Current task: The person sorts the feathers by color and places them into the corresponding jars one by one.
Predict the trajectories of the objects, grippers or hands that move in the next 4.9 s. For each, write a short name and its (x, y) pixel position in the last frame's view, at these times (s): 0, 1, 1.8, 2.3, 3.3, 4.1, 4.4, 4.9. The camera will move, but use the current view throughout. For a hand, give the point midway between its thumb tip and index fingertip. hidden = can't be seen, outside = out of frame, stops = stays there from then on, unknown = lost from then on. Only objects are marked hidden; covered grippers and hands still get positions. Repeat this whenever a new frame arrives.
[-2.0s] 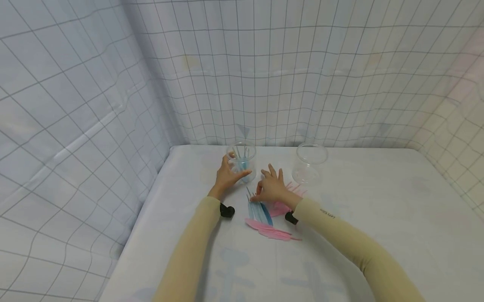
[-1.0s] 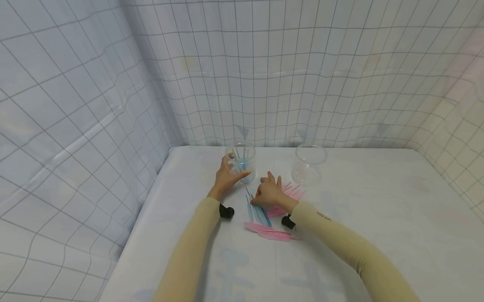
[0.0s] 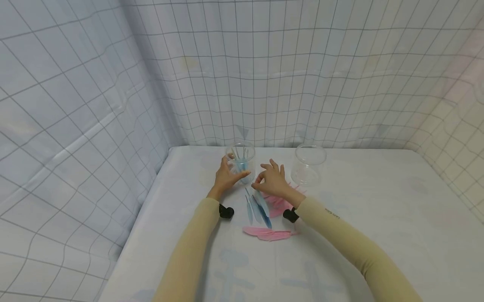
light blue feather: (261, 201) (250, 149) (246, 146) (245, 157) hidden hidden hidden hidden
dark blue feather: (263, 214) (263, 214) (263, 214) (263, 214) (263, 214) (268, 214) (267, 215) (265, 201)
right hand: (247, 186) (242, 135) (240, 129) (241, 143) (246, 197) (247, 203) (248, 202) (248, 190)

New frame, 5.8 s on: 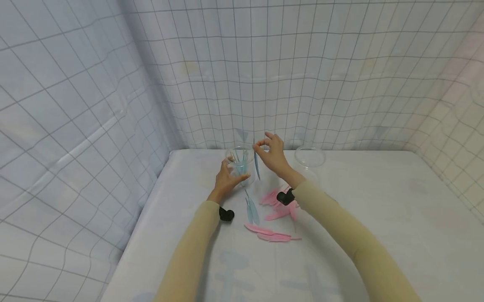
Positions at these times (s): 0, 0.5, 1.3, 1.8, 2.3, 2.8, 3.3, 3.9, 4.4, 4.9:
dark blue feather: (256, 164) (248, 145) (240, 170) (240, 170) (240, 170) (240, 170) hidden hidden hidden hidden
light blue feather: (250, 211) (250, 211) (250, 211) (250, 211) (250, 211) (255, 213) (256, 213) (263, 205) (254, 172) (248, 152)
right hand: (247, 148) (243, 129) (242, 151) (247, 178) (242, 197) (243, 199) (244, 199) (244, 190) (242, 160) (241, 138)

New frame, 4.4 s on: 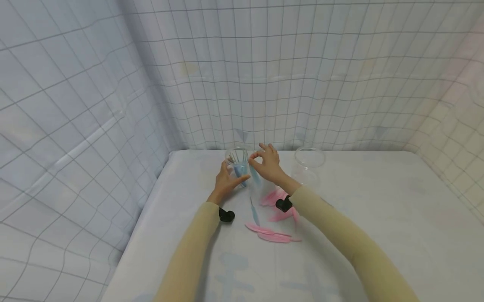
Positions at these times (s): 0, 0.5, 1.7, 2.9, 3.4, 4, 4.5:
light blue feather: (254, 173) (248, 152) (243, 169) hidden hidden hidden hidden
light blue feather: (255, 214) (255, 214) (255, 214) (258, 212) (256, 207) (253, 206) (259, 199)
right hand: (242, 161) (241, 138) (246, 174) (246, 206) (248, 206) (248, 206) (244, 189)

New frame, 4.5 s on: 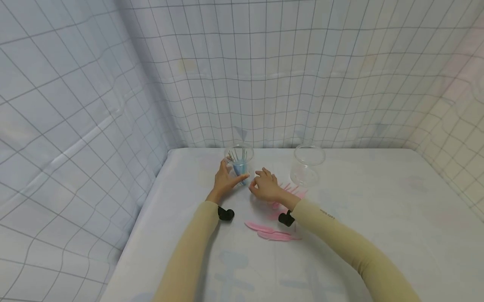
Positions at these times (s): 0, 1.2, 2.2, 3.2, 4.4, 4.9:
light blue feather: (259, 197) (243, 157) (242, 167) hidden hidden hidden
right hand: (244, 188) (237, 143) (254, 136) (302, 149) (300, 163) (301, 162)

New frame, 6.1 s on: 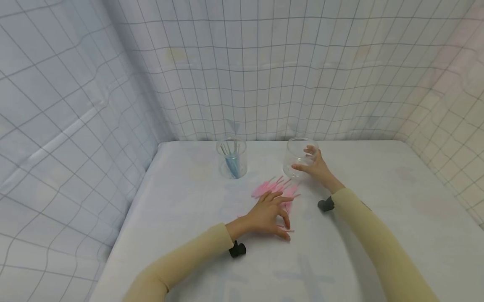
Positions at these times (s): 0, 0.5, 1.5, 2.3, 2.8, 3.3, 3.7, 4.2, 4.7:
pink feather: (271, 231) (272, 231) (283, 177) (295, 138) (295, 157) (299, 160) stops
left hand: (281, 234) (280, 231) (290, 164) (285, 125) (280, 140) (279, 164) (274, 197) (270, 226) (269, 224)

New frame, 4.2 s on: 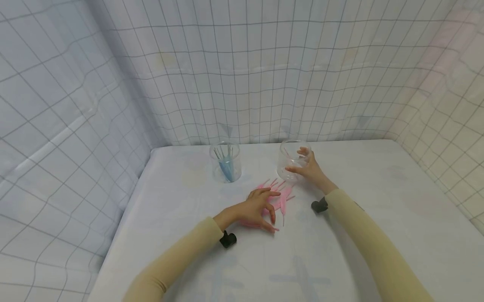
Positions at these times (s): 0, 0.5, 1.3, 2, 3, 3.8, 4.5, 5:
pink feather: (254, 226) (255, 225) (264, 206) (281, 154) (289, 160) stops
left hand: (265, 228) (264, 227) (273, 193) (272, 132) (266, 146) (273, 194) (277, 222) (275, 221)

